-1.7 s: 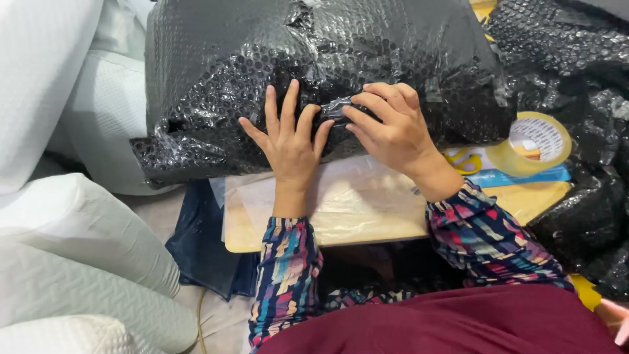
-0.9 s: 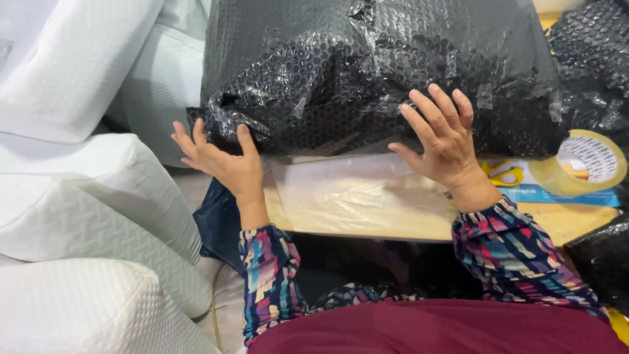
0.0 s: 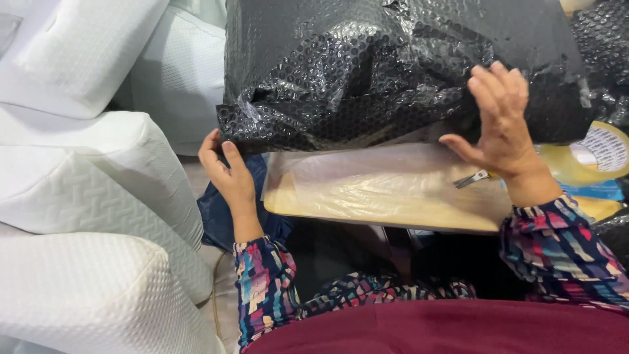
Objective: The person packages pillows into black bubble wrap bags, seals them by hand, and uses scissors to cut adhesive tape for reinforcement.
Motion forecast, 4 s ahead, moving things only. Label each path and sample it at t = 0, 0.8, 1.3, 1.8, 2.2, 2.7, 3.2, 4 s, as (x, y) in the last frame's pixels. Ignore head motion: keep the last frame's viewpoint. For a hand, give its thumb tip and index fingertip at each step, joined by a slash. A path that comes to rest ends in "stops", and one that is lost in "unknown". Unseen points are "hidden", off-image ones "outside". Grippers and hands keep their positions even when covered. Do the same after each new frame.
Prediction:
pillow in black bubble wrap bag: (398, 54) (401, 51) (404, 56) (412, 51) (430, 67) (437, 66) (440, 71) (439, 74)
left hand: (225, 144)/(215, 133) (262, 16)/(234, 27) (256, 48)/(219, 55) (326, 90)/(278, 66) (386, 143)/(375, 130) (384, 143)/(377, 143) (382, 141)/(376, 146) (379, 139)/(374, 141)
right hand: (443, 136)/(470, 80) outside/(550, 16) outside (480, 18)/(477, 2) (394, 140)/(388, 123) (399, 135)/(398, 125) (401, 142)/(401, 142) (406, 144)/(412, 144)

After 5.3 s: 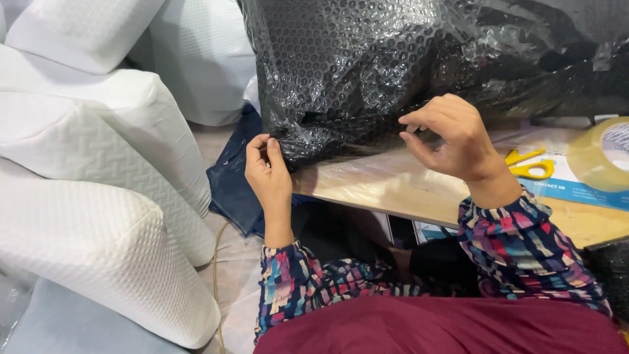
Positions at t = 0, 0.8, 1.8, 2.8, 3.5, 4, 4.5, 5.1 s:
left hand: (271, 140)/(268, 138) (392, 135)/(390, 107) (381, 115)/(378, 110) (367, 114)/(365, 110) (365, 113)/(359, 107) (364, 112)/(362, 104) (369, 120)/(356, 107) (355, 116)/(347, 112)
right hand: (402, 128)/(401, 123) (418, 118)/(412, 100) (415, 108)/(417, 107) (422, 104)/(424, 106) (418, 101)/(423, 104) (444, 100)/(438, 85) (415, 109)/(415, 99) (418, 101)/(423, 102)

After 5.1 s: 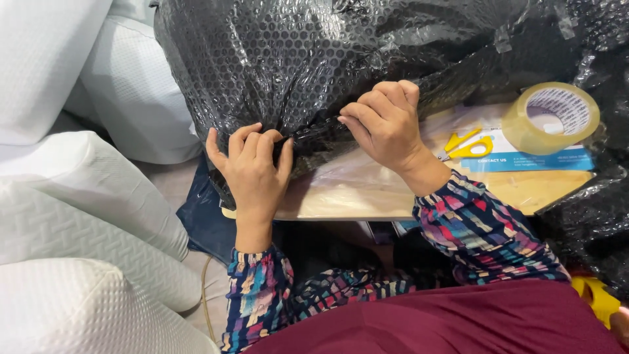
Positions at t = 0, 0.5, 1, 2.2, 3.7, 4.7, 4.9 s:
pillow in black bubble wrap bag: (362, 57) (361, 56) (360, 56) (361, 57) (327, 68) stops
roll of clear packing tape: (551, 118) (551, 118) (551, 118) (551, 118) (551, 118) (549, 121) (522, 130)
left hand: (288, 136)/(279, 135) (332, 133)/(320, 108) (325, 116)/(321, 114) (328, 140)/(340, 127) (451, 158)/(453, 153) (449, 173)/(452, 155) (451, 172)/(450, 157)
right hand: (341, 112)/(347, 111) (342, 114)/(347, 115) (344, 114)/(344, 111) (356, 122)/(342, 109) (521, 178)/(520, 175) (547, 145)/(555, 131) (535, 158)/(552, 141)

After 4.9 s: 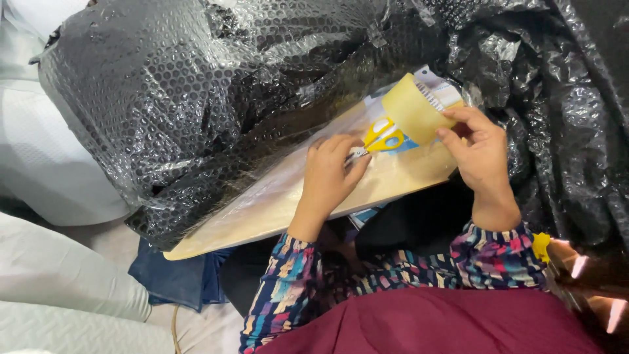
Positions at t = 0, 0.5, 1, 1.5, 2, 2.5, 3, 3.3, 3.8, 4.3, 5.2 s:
roll of clear packing tape: (419, 108) (339, 149) (316, 187) (308, 195) (302, 198) (299, 201) stops
left hand: (368, 160)/(364, 146) (337, 176)/(333, 155) (327, 218)/(320, 203) (320, 227)/(315, 211) (314, 213)/(299, 187) (301, 206)/(297, 200) (303, 205)/(300, 206) (302, 204)/(299, 205) (305, 208)/(299, 208) (309, 211)/(295, 198) (309, 213)/(289, 190)
right hand: (436, 130)/(444, 113) (361, 181)/(364, 166) (327, 196)/(325, 181) (318, 196)/(319, 195) (310, 201)/(310, 199) (315, 189)/(307, 189) (321, 202)/(316, 199) (319, 201)/(316, 193) (316, 210)/(312, 198) (310, 205)/(308, 199) (307, 192)/(308, 192)

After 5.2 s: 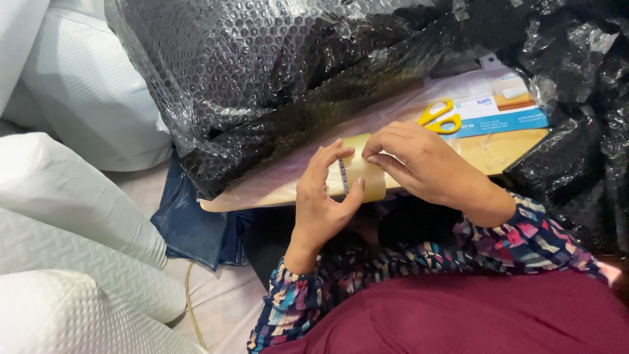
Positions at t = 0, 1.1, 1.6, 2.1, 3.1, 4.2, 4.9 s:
yellow-handled scissors: (429, 121) (429, 121) (429, 121) (429, 121) (429, 121) (427, 131) (433, 150)
left hand: (366, 180)/(350, 153) (359, 159)/(358, 160) (355, 153)/(352, 151) (353, 156)/(343, 147) (356, 167)/(359, 154) (356, 169)/(360, 151) (355, 172)/(361, 155)
right hand: (369, 158)/(370, 158) (375, 154)/(371, 141) (368, 154)/(371, 143) (367, 151)/(374, 133) (376, 152)/(372, 113) (447, 135)/(440, 124) (452, 167)/(431, 134)

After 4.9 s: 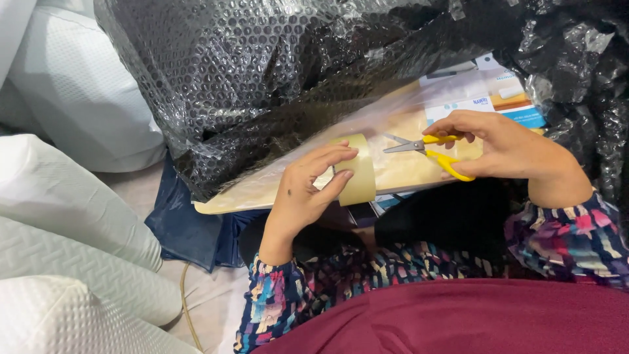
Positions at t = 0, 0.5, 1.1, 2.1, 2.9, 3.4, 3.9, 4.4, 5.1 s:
roll of clear packing tape: (353, 169) (351, 170) (353, 172) (354, 170) (366, 171) (357, 168) stops
yellow-handled scissors: (429, 150) (410, 158) (382, 137) (373, 132) (407, 142) (427, 161) (425, 160) (411, 161) (411, 159)
left hand: (350, 174)/(356, 156) (350, 173)/(356, 155) (356, 181)/(359, 162) (356, 177)/(358, 154) (376, 187)/(382, 168) (354, 173)/(360, 154) stops
right hand: (448, 168)/(427, 135) (433, 171)/(411, 143) (373, 164)/(373, 123) (375, 154)/(369, 118) (397, 169)/(404, 130) (454, 175)/(432, 146) (451, 176)/(431, 146) (433, 179)/(417, 147) (440, 168)/(418, 146)

